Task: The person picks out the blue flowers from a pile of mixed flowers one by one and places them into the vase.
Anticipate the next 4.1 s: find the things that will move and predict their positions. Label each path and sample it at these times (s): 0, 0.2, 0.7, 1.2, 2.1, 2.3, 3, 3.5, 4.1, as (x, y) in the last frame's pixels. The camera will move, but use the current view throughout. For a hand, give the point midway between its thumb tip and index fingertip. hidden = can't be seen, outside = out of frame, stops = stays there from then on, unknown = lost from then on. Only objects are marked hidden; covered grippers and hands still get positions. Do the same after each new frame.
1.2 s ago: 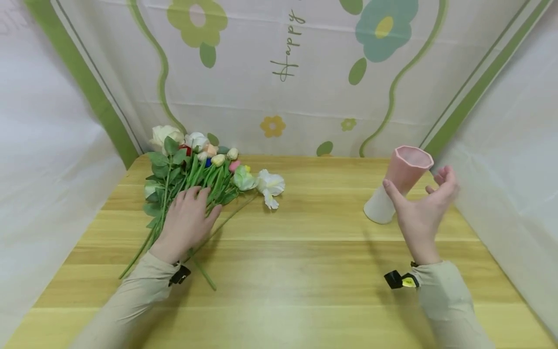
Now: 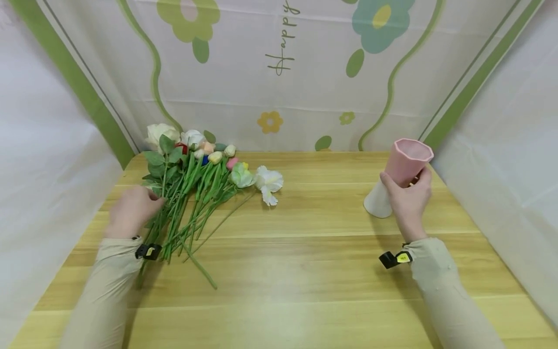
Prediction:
cream rose: (162, 135) (163, 134) (164, 131) (136, 136) (141, 158) (135, 158) stops
red rose: (181, 148) (181, 148) (181, 148) (181, 148) (181, 148) (181, 148) (181, 148) (174, 151) (174, 124)
left hand: (158, 208) (158, 209) (141, 208) (125, 199) (148, 203) (155, 186) (155, 205) (155, 207) (151, 192)

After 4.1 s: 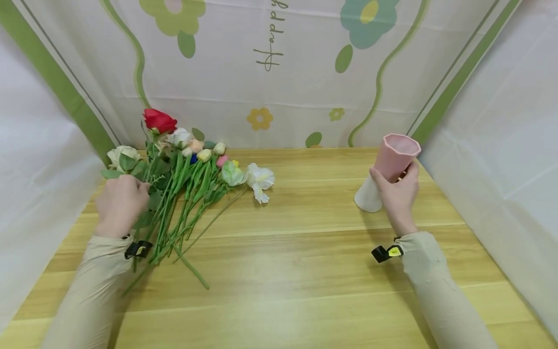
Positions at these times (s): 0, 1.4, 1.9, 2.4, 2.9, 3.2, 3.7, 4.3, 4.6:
red rose: (160, 121) (134, 150) stops
white rose: (180, 137) (180, 137) (180, 137) (178, 137) (181, 135) (179, 134) (146, 104) (113, 130) (115, 133)
left hand: (138, 193) (117, 198) (149, 201) (150, 207) (152, 205) (154, 203) (129, 194) (98, 203) (99, 207)

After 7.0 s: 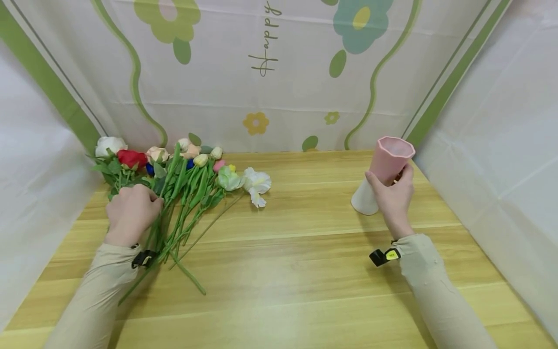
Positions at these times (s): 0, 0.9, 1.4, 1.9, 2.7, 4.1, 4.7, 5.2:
pale pink tulip: (184, 143) (212, 132) (219, 137) (231, 147) (245, 166) stops
left hand: (151, 207) (181, 198) (187, 202) (198, 210) (209, 223) (166, 205) (145, 213) (151, 216)

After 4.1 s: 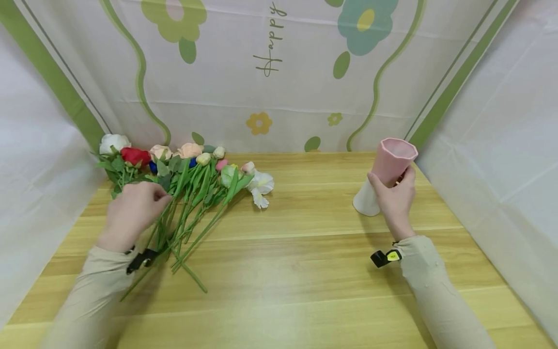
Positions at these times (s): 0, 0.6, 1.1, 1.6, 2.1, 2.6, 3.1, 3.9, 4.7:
pale yellow tulip: (204, 158) (204, 158) (204, 158) (204, 158) (204, 158) (204, 158) (203, 159) (205, 160) (207, 121)
left hand: (170, 202) (148, 210) (154, 214) (157, 215) (157, 215) (156, 215) (154, 213) (155, 213) (179, 191)

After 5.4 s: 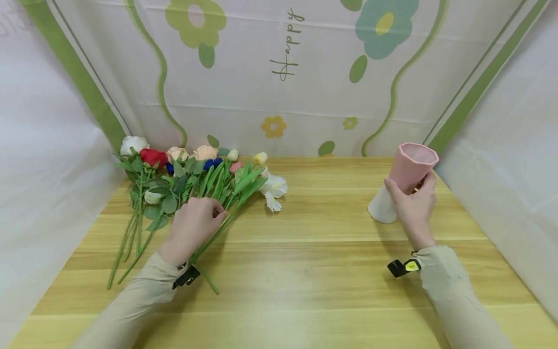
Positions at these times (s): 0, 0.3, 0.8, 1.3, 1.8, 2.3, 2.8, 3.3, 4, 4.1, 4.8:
pale yellow tulip: (260, 158) (263, 165) (272, 177) (273, 178) (277, 182) stops
blue tulip: (209, 165) (209, 165) (209, 165) (209, 165) (209, 165) (209, 165) (209, 165) (209, 165) (209, 164) (208, 163) (220, 156)
left hand: (223, 217) (223, 223) (213, 229) (217, 231) (218, 229) (183, 210) (194, 218) (196, 220) (193, 218) (192, 217) (192, 212)

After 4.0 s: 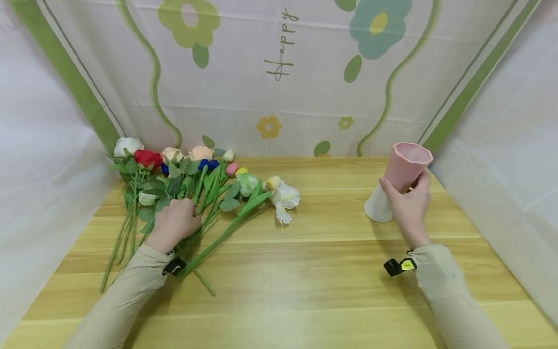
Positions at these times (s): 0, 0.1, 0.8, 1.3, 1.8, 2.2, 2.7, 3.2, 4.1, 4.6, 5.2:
blue tulip: (204, 165) (204, 164) (215, 157) (217, 141) (224, 120) (231, 111) (243, 108) (254, 105) (305, 127) (318, 134) (319, 135)
left hand: (189, 220) (188, 219) (188, 214) (194, 210) (207, 200) (212, 199) (220, 201) (230, 205) (253, 226) (260, 233) (262, 236)
right hand: (401, 171) (401, 170) (401, 170) (401, 171) (401, 171) (410, 164) (408, 167) (356, 189) (289, 206) (285, 215) (282, 220)

